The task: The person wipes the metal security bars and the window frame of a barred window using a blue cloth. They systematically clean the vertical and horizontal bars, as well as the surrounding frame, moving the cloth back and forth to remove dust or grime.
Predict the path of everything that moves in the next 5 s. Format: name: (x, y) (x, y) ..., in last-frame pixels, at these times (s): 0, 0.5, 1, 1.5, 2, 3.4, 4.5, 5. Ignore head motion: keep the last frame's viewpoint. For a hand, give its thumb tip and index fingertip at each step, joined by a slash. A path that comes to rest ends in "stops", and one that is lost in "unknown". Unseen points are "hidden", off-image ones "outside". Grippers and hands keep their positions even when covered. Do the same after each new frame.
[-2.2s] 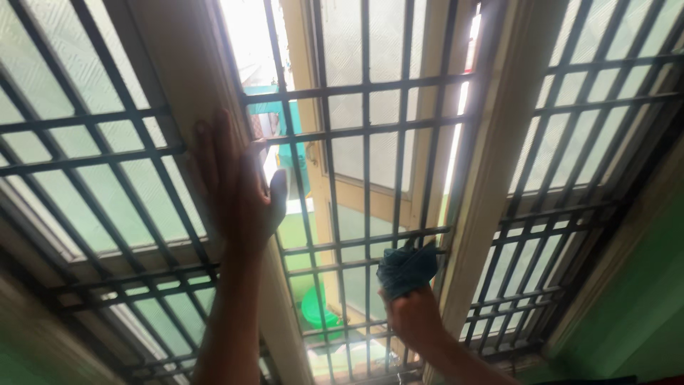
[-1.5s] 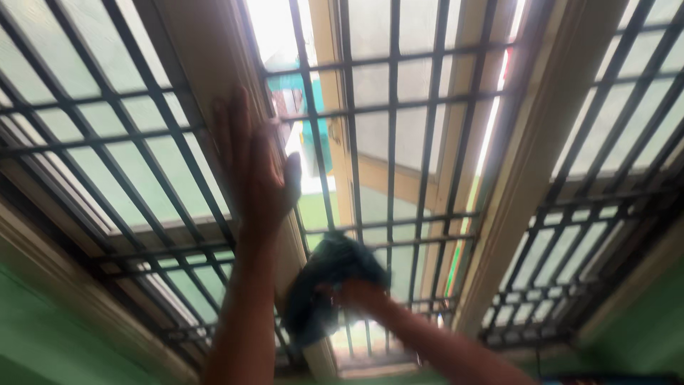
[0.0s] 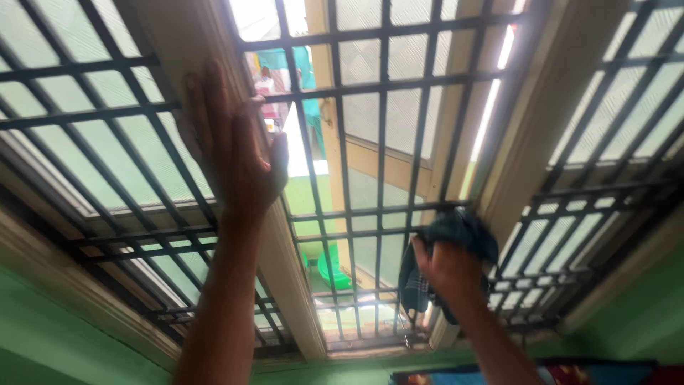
blue cloth: (451, 246) (444, 267) (454, 263) (383, 297) (305, 330) (352, 282) (347, 262) (326, 283)
left hand: (273, 118)/(255, 95) (267, 115)/(255, 94) (315, 184)/(302, 164) (362, 292)/(345, 279) (338, 280)/(319, 271) (404, 245)/(379, 217) (393, 228)/(368, 201) (370, 254)/(343, 227)
right hand: (412, 243)/(430, 261) (418, 272)/(441, 274) (417, 281)/(445, 280) (455, 364)/(437, 325) (515, 161)/(603, 127) (498, 156)/(570, 126) (500, 153)/(568, 122) (501, 156)/(573, 125)

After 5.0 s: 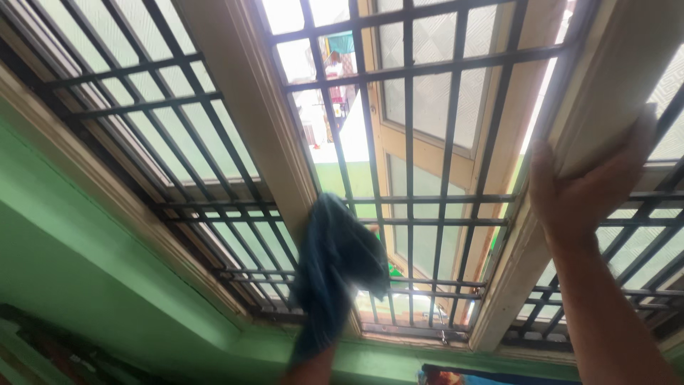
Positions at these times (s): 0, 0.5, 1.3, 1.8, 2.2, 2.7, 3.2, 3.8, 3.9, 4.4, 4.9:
blue cloth: (335, 262) (338, 244) (376, 231) (392, 250) (436, 254) (430, 228) (463, 250) (477, 220) (483, 240) (510, 238) (542, 156)
left hand: (379, 242)/(360, 214) (366, 213)/(351, 188) (402, 237)/(390, 211) (425, 241)/(414, 219) (467, 235)/(460, 227) (461, 233)/(458, 207) (506, 251)/(499, 225) (500, 232)/(501, 217) (514, 245)/(508, 220) (568, 210)/(556, 188) (596, 146)/(572, 93)
right hand: (548, 158)/(639, 127) (549, 156)/(643, 125) (551, 151)/(644, 121) (544, 150)/(635, 126) (543, 149)/(635, 126) (548, 148)/(643, 132) (546, 161)/(641, 138) (551, 147)/(651, 120) (553, 146)/(651, 118) (558, 150)/(656, 117) (571, 192)/(642, 141)

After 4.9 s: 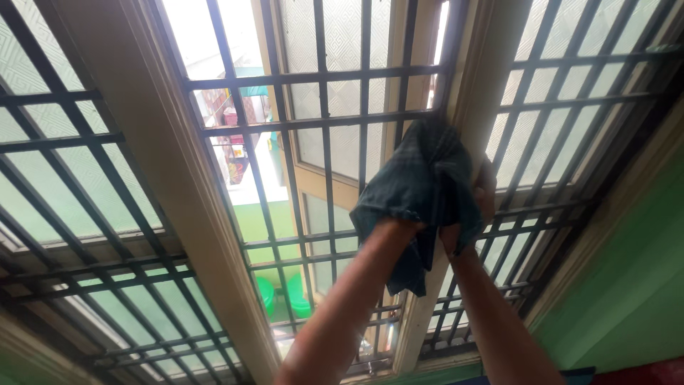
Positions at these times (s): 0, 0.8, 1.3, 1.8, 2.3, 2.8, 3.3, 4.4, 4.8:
blue cloth: (420, 187) (353, 305) (355, 281) (367, 280) (379, 293) (410, 268) (397, 292) (347, 289) (344, 293)
left hand: (451, 176)/(429, 140) (378, 280)/(376, 277) (388, 275)/(385, 283) (399, 263)/(389, 258) (408, 285)/(401, 268) (442, 248)/(430, 235) (424, 296)/(416, 282) (367, 275)/(371, 273) (365, 276)/(367, 273)
right hand: (443, 211)/(475, 171) (460, 187)/(471, 155) (457, 187)/(472, 158) (454, 184)/(469, 154) (452, 186)/(464, 158) (458, 182)/(477, 159) (455, 182)/(471, 155) (457, 184)/(463, 160) (456, 182)/(462, 157)

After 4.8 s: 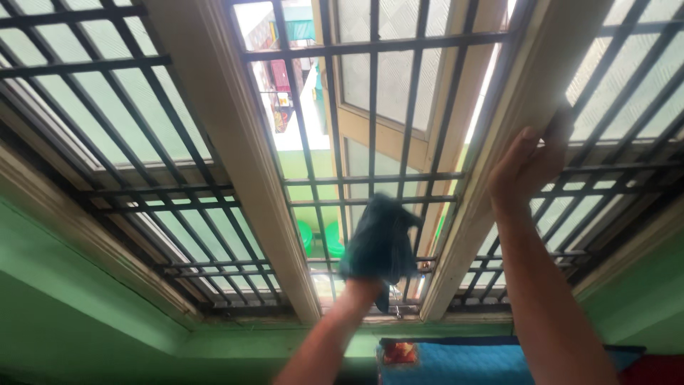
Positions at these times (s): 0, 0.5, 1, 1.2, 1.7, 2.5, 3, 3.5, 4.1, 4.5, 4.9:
blue cloth: (379, 242) (359, 228) (355, 230) (356, 225) (358, 224) (334, 254) (332, 234) (334, 231) (333, 240) (339, 232) (335, 240)
left hand: (404, 228)/(406, 224) (382, 221)/(380, 221) (371, 232)/(372, 231) (374, 221)/(374, 211) (378, 225)/(372, 218) (354, 243)/(350, 227) (343, 222)/(339, 211) (340, 234)/(340, 221) (356, 232)/(352, 215) (352, 227)/(348, 209) (360, 236)/(351, 213)
right hand: (530, 131)/(544, 101) (524, 139)/(557, 109) (471, 138)/(504, 100) (472, 136)/(508, 100) (469, 139)/(504, 104) (474, 141)/(505, 107) (476, 140)/(501, 109) (476, 141)/(501, 112) (477, 139)/(497, 132) (474, 140)/(500, 118) (476, 140)/(500, 115)

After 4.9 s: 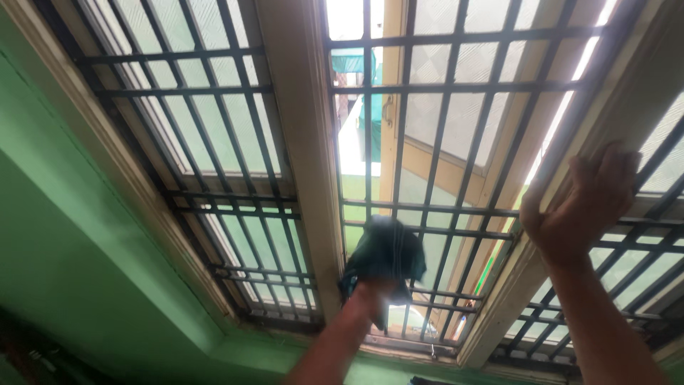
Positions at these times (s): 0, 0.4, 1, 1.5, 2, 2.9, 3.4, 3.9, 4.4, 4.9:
blue cloth: (384, 259) (376, 268) (363, 247) (367, 269) (362, 251) (366, 254) (351, 251) (352, 257) (353, 263) (351, 254)
left hand: (409, 259)/(402, 235) (398, 262)/(389, 250) (369, 243)/(363, 242) (388, 255)/(379, 244) (371, 232)/(363, 225) (374, 243)/(368, 239) (369, 240)/(365, 233) (375, 251)/(372, 238) (372, 246)/(372, 247) (375, 255)/(370, 237)
right hand: (542, 180)/(570, 160) (550, 180)/(568, 175) (543, 187)/(574, 161) (545, 193)/(575, 168) (541, 188)/(571, 162) (500, 209)/(547, 183) (373, 239)/(382, 220) (374, 233)/(380, 228) (370, 257)/(371, 239) (378, 237)/(373, 225)

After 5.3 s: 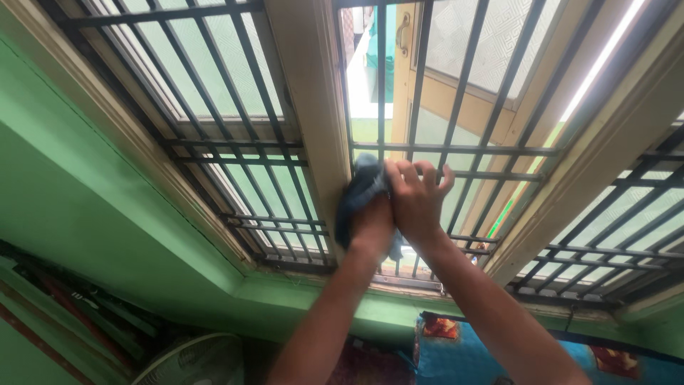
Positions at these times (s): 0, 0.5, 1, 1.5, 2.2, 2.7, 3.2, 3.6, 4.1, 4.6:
blue cloth: (362, 195) (373, 257) (370, 225) (338, 241) (380, 274) (398, 323) (429, 337) (438, 338) (459, 330) (429, 331)
left hand: (385, 192)/(384, 182) (387, 264)/(371, 245) (386, 213)/(388, 200) (355, 233)/(361, 214) (403, 301)/(379, 308) (333, 307)/(365, 307) (348, 316)/(336, 303) (385, 349)/(389, 328) (409, 317)/(412, 290) (365, 320)/(365, 324)
right hand: (396, 178)/(390, 163) (399, 235)/(393, 225) (389, 270)/(389, 250) (356, 236)/(365, 208) (344, 280)/(350, 264) (416, 288)/(402, 283) (460, 315)/(446, 307) (452, 290)/(435, 291) (428, 303)/(420, 292) (466, 298)/(461, 291)

